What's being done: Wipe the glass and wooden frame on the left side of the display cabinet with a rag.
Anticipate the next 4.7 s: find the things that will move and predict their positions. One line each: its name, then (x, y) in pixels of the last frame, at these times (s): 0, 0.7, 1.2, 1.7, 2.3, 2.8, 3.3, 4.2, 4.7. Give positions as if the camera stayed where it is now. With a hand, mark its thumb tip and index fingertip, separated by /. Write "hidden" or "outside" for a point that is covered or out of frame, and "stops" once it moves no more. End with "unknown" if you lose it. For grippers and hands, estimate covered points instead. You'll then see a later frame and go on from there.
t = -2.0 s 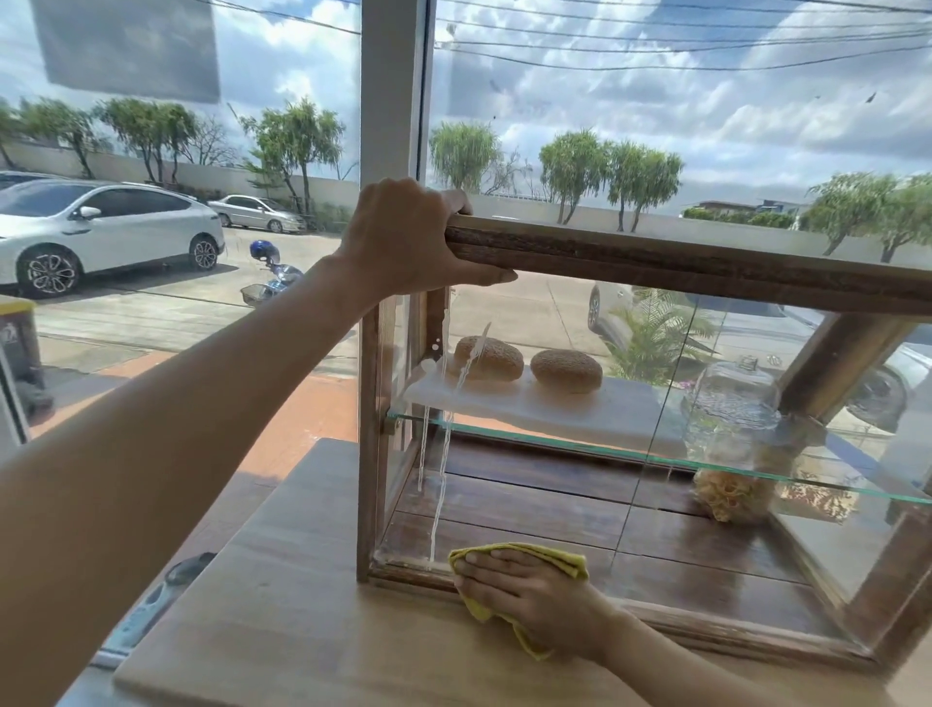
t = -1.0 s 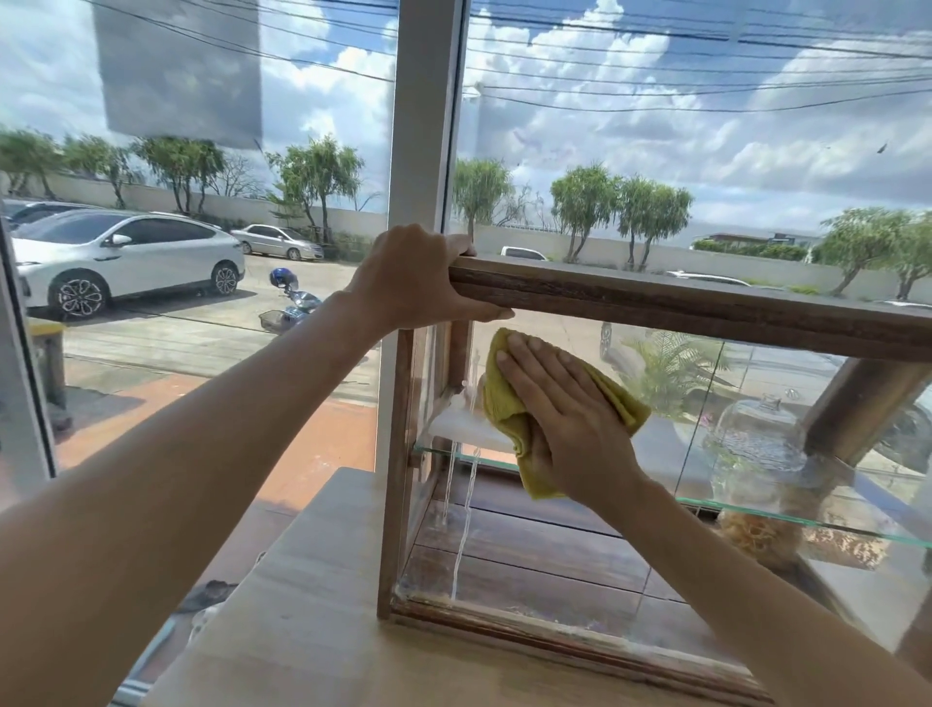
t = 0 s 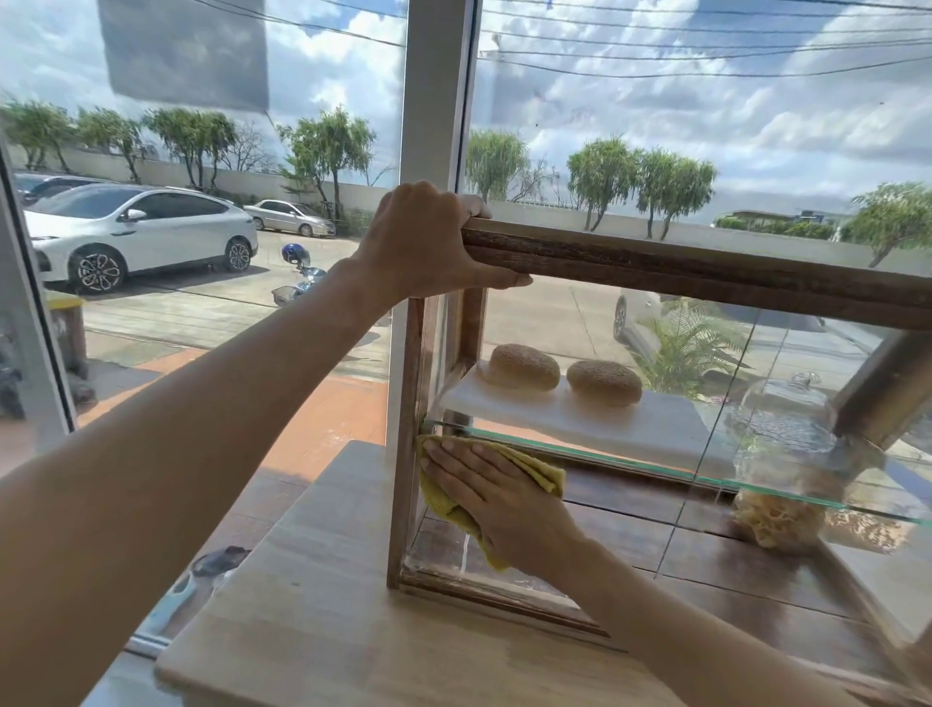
yellow rag: (484, 493) (469, 591) (491, 377) (472, 485) (468, 590) (578, 530) (580, 619) (566, 632) (500, 620)
left hand: (535, 270)/(494, 215) (536, 270)/(493, 222) (535, 266)/(491, 217) (538, 269)/(492, 218) (537, 272)/(490, 218) (544, 276)/(490, 218) (550, 279)/(488, 221) (539, 276)/(473, 234) (538, 279)/(469, 236)
right hand: (473, 504)/(434, 450) (447, 584)/(414, 564) (481, 366)/(448, 327) (456, 496)/(426, 445) (462, 605)/(421, 588) (579, 529)/(528, 496) (564, 622)/(523, 593) (562, 636)/(626, 599) (508, 608)/(549, 591)

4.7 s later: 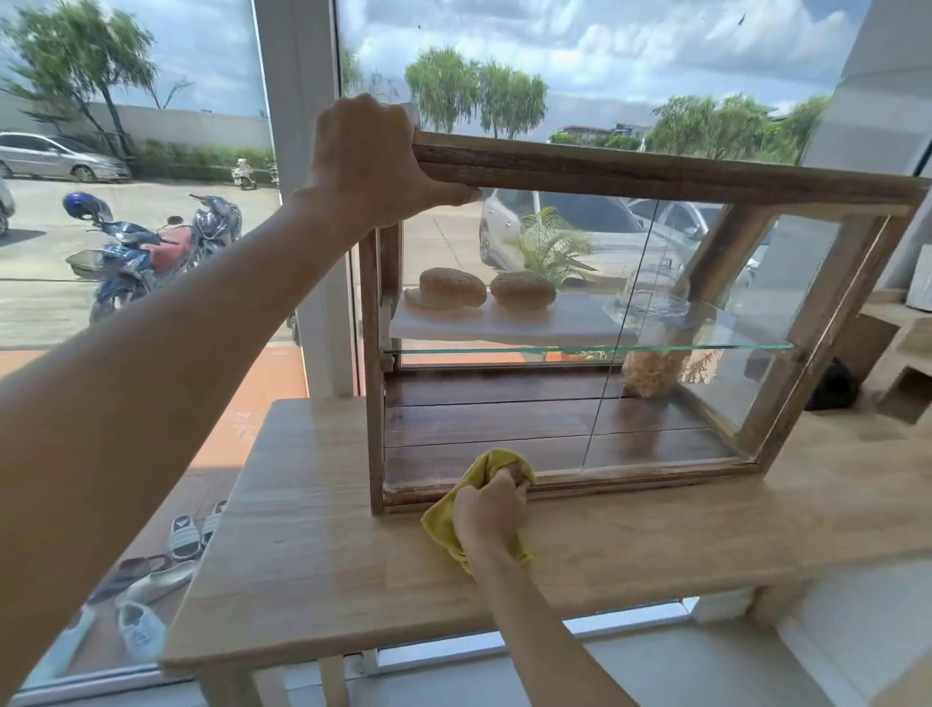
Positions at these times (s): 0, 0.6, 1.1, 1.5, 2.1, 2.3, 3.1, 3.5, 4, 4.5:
yellow rag: (478, 506) (380, 537) (390, 545) (432, 467) (434, 494) (431, 499) (432, 474) (438, 328) (435, 433) (435, 491)
right hand: (484, 494)/(511, 472) (385, 516)/(422, 468) (401, 538)/(393, 474) (456, 462)/(446, 410) (435, 523)/(384, 488) (438, 524)/(383, 493) (434, 478)/(401, 452) (428, 332)/(391, 306) (435, 438)/(391, 420) (441, 505)/(392, 493)

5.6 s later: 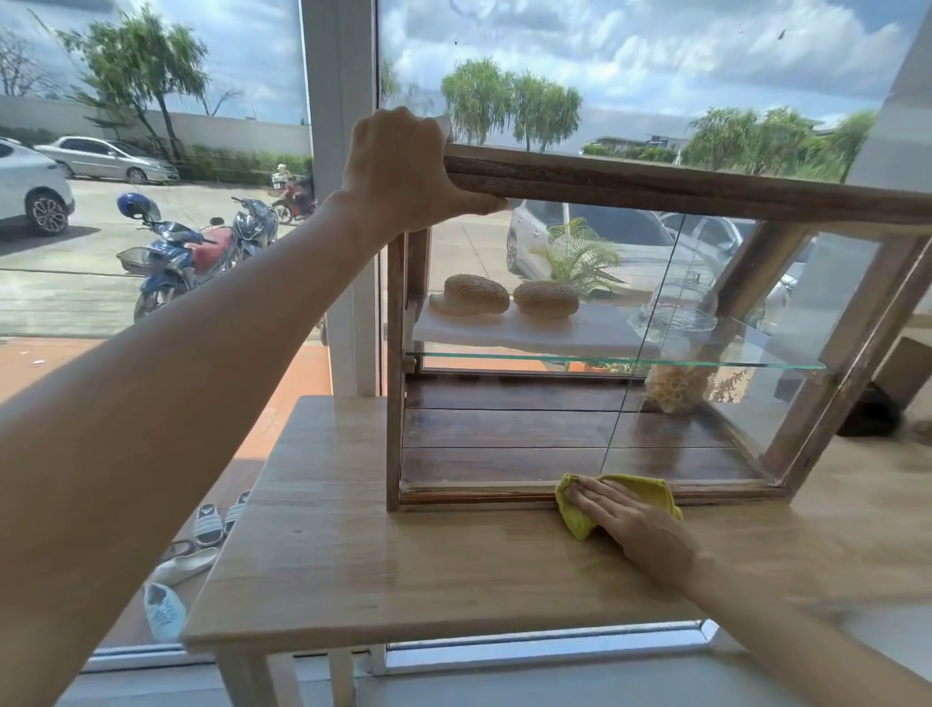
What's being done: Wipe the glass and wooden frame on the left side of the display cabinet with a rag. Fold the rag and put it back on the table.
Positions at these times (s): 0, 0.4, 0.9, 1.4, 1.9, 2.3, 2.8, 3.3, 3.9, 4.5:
yellow rag: (617, 503) (632, 510) (519, 370) (456, 349) (460, 476) (477, 382) (502, 355) (589, 401) (840, 502) outside
left hand: (520, 203)/(436, 162) (514, 201)/(434, 163) (499, 204)/(435, 157) (497, 200)/(435, 154) (497, 206)/(439, 159) (437, 200)/(415, 130) (475, 294)/(454, 331) (563, 346)/(565, 343) (824, 437)/(815, 437) (868, 496)/(862, 494)
right hand: (603, 520)/(571, 492) (613, 521)/(586, 494) (545, 372)/(531, 318) (453, 365)/(414, 320) (454, 491)/(419, 462) (491, 370)/(492, 343) (512, 330)/(502, 315) (577, 409)/(597, 377) (860, 468)/(838, 468) outside

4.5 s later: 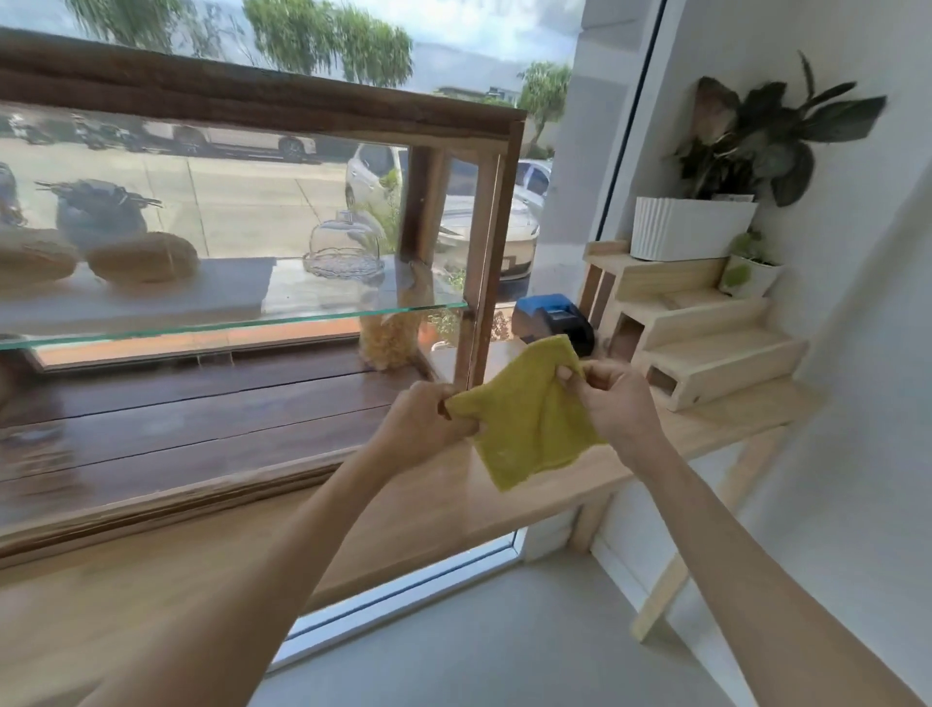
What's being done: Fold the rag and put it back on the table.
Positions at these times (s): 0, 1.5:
yellow rag: (530, 413) (546, 455)
left hand: (479, 431)/(471, 430) (528, 441)/(497, 415)
right hand: (556, 365)/(554, 374) (560, 430)/(554, 404)

